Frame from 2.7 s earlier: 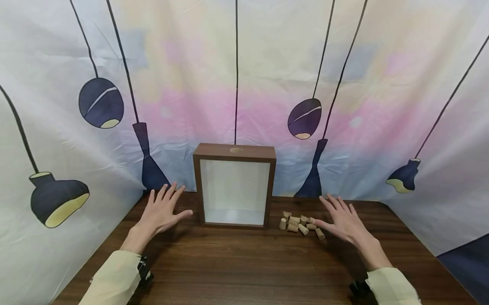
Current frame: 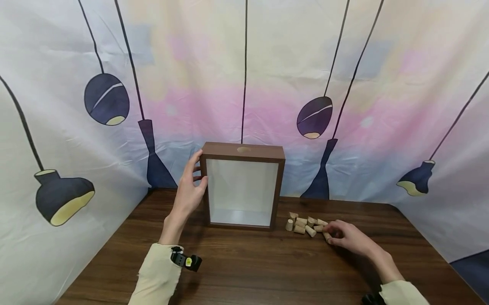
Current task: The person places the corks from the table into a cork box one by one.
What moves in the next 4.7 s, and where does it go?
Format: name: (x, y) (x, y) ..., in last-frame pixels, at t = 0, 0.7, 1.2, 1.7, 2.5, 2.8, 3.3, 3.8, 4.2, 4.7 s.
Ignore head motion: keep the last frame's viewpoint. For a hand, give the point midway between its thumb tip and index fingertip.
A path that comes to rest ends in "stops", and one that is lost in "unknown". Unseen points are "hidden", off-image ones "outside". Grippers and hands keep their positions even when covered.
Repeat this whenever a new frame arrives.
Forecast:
tan cork: (328, 237) (328, 236) (330, 233) (324, 214) (318, 186) (314, 172) (301, 158) (286, 149) (271, 145) (256, 144)
left hand: (198, 164) (199, 163) (198, 164) (199, 164) (199, 164) (199, 164) (199, 164) (199, 164) (202, 158) (201, 153)
right hand: (319, 237) (319, 234) (320, 234) (316, 215) (309, 189) (307, 176) (297, 161) (282, 152) (266, 146) (248, 142)

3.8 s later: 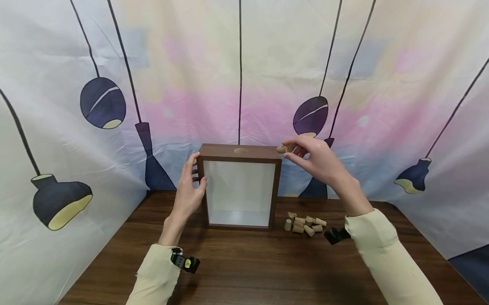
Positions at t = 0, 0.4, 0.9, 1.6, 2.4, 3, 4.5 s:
tan cork: (282, 149) (267, 145) (252, 144) (244, 147) (238, 219) stops
left hand: (196, 165) (199, 160) (198, 154) stops
right hand: (278, 152) (262, 147) (245, 143) (235, 147) (259, 149) (280, 156) (300, 203)

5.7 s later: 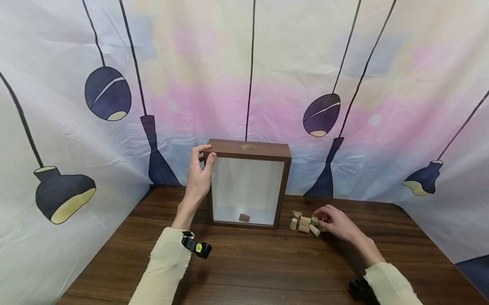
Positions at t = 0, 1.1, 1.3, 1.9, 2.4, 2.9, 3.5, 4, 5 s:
tan cork: (315, 221) (316, 217) (316, 214) (316, 201) (313, 190) (311, 177) (304, 160) (292, 148) (259, 144)
right hand: (311, 219) (311, 216) (312, 212) (312, 200) (310, 189) (309, 177) (302, 160) (288, 148) (253, 143)

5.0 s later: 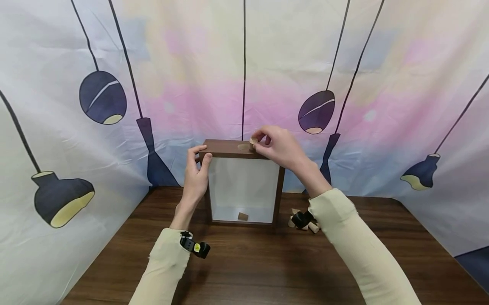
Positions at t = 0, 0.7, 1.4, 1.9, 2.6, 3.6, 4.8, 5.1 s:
tan cork: (253, 143) (244, 145) (264, 218) stops
right hand: (248, 142) (237, 145) (259, 146) (281, 149) (297, 164) (303, 190) (310, 213) (308, 216)

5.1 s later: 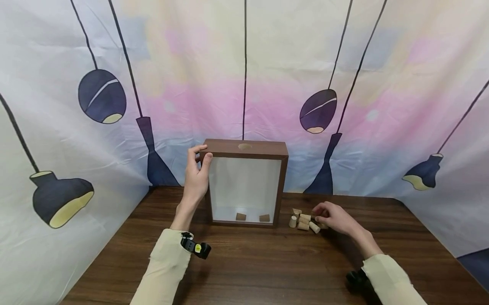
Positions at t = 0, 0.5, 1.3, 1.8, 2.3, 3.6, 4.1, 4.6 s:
tan cork: (316, 216) (315, 216) (316, 213) (315, 200) (315, 186) (298, 153) (281, 144) (266, 141)
right hand: (309, 216) (309, 217) (308, 212) (310, 200) (308, 186) (291, 154) (278, 144) (259, 142)

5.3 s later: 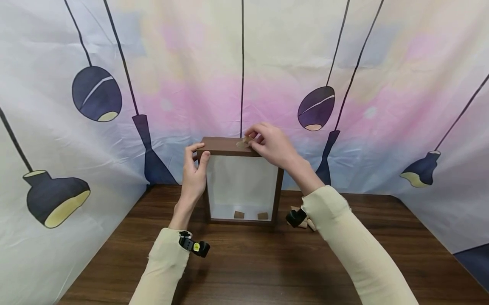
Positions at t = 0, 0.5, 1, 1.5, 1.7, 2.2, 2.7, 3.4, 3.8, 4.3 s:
tan cork: (248, 140) (240, 141) (240, 143) (247, 170) (249, 181) (257, 211) stops
right hand: (241, 140) (233, 140) (235, 142) (237, 145) (243, 145) (273, 150) (292, 163) (305, 187) (311, 198) (318, 208)

